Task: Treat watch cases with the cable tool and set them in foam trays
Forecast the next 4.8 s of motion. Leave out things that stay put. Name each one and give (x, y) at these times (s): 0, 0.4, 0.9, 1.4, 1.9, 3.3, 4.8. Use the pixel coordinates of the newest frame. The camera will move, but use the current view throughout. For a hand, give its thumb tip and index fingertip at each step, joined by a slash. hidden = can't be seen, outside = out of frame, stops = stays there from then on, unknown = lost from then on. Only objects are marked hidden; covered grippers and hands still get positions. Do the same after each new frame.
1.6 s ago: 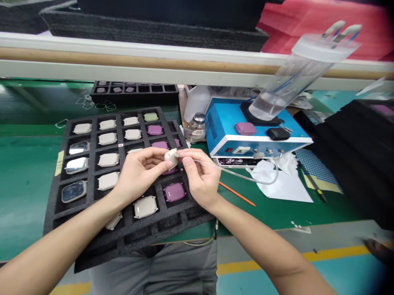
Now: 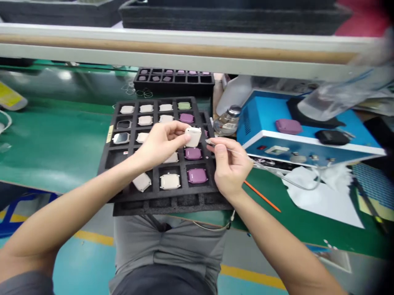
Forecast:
cream watch case: (193, 137) (198, 133) (200, 133) stops
left hand: (195, 138)/(195, 132) (201, 138)/(194, 127) (205, 141)/(198, 129) (204, 141)/(198, 129) (205, 142)/(199, 129) (205, 144)/(199, 129) (207, 141)/(199, 128)

